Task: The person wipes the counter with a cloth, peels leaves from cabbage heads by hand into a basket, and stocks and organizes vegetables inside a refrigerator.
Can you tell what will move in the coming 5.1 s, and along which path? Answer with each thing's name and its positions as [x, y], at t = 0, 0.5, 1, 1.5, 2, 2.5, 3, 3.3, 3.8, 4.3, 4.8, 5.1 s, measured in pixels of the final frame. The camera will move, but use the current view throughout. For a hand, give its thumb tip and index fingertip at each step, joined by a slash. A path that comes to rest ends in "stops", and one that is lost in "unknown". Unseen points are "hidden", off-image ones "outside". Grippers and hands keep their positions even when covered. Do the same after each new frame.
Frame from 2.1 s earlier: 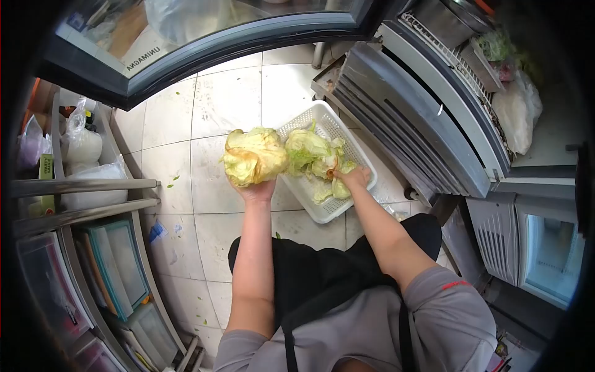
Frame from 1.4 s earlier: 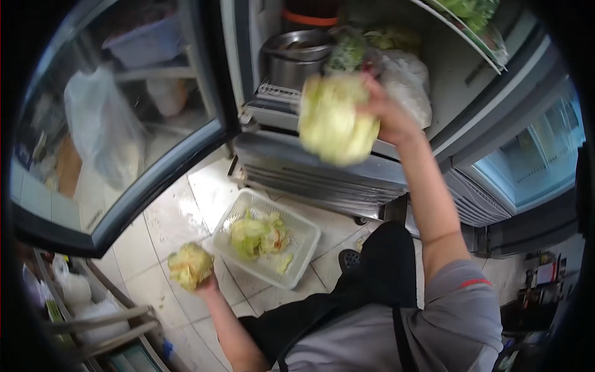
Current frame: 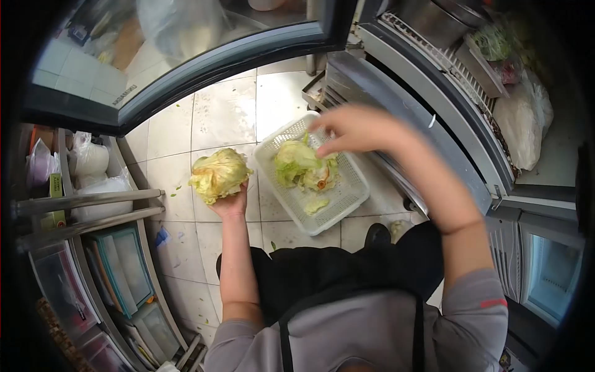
yellowish cabbage head with brown edges: [219, 175] [199, 201] [197, 190] [199, 190] [205, 185] [210, 180] [217, 187] [226, 177] [230, 184] [216, 186] [221, 183] [271, 170]
pale green cabbage head: [295, 160] [287, 161] [287, 170] [287, 165] [326, 152] hidden hidden hidden hidden hidden hidden hidden
small leafy cabbage piece: [323, 174] [323, 174] [323, 174] [323, 174] [323, 174] [323, 174] [323, 174] [323, 174] [315, 168] [334, 160] hidden hidden
left hand: [202, 182]/[214, 163] [179, 209]/[190, 187] [180, 197]/[191, 177] [181, 196]/[192, 177] [187, 191]/[199, 172] [195, 187]/[208, 169] [200, 192]/[213, 170] [206, 183]/[223, 160] [208, 184]/[221, 166] [197, 190]/[210, 170] [203, 185]/[218, 168] [245, 162]/[269, 146]
right hand: [330, 155]/[321, 128] [287, 159]/[292, 143] [300, 205]/[297, 199] [270, 166]/[277, 145] [340, 148]/[329, 133] unknown

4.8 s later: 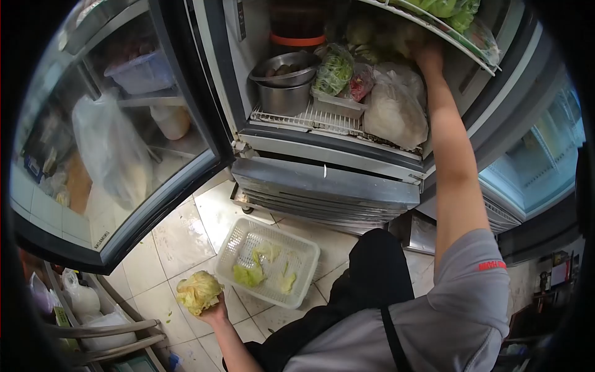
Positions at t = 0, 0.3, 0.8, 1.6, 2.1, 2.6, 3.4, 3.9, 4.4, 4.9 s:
yellowish cabbage head with brown edges: [199, 292] [225, 267] [381, 44] hidden hidden hidden hidden hidden hidden hidden
white plastic basket: [267, 262] [267, 262] [267, 262] [267, 262] [267, 262] [267, 262] [267, 262] [261, 267] outside hidden
clear plastic bag: hidden hidden [404, 258] [404, 258] [384, 267] [443, 204] [425, 85] [355, 79] hidden hidden
left hand: [186, 298]/[192, 281] [205, 268]/[217, 251] [362, 29]/[369, 31] [415, 48]/[408, 44] [365, 115]/[361, 97] [266, 258]/[243, 251] [254, 259]/[239, 251] [258, 298]/[258, 297] outside unknown
right hand: [408, 42]/[416, 33] [399, 51]/[401, 41] [433, 136]/[430, 117] [411, 266]/[413, 259] [399, 276]/[398, 271] [474, 194]/[465, 190] [423, 63]/[433, 57] [385, 52]/[383, 40] unknown

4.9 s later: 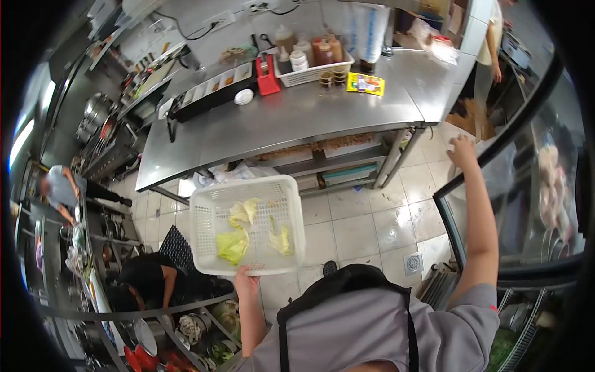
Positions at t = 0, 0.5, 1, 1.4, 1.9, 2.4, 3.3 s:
white plastic basket: [246, 225] [214, 179] [292, 85] [409, 105] [483, 217] [493, 214] [499, 142]
glass refrigerator door: [525, 186] [527, 189] [526, 204] [490, 369] [490, 369] [490, 369] hidden
left hand: [247, 266]/[247, 261] [219, 229]/[218, 224] [264, 131]/[266, 128] [364, 116]/[369, 118] [457, 205]/[457, 206] [475, 196]/[468, 198] [496, 143]/[489, 139]
right hand: [452, 153]/[453, 145] [480, 144]/[484, 143] [461, 166]/[463, 169] [431, 195]/[433, 197] [485, 261]/[482, 255] [501, 243]/[495, 241] [512, 158]/[504, 164]

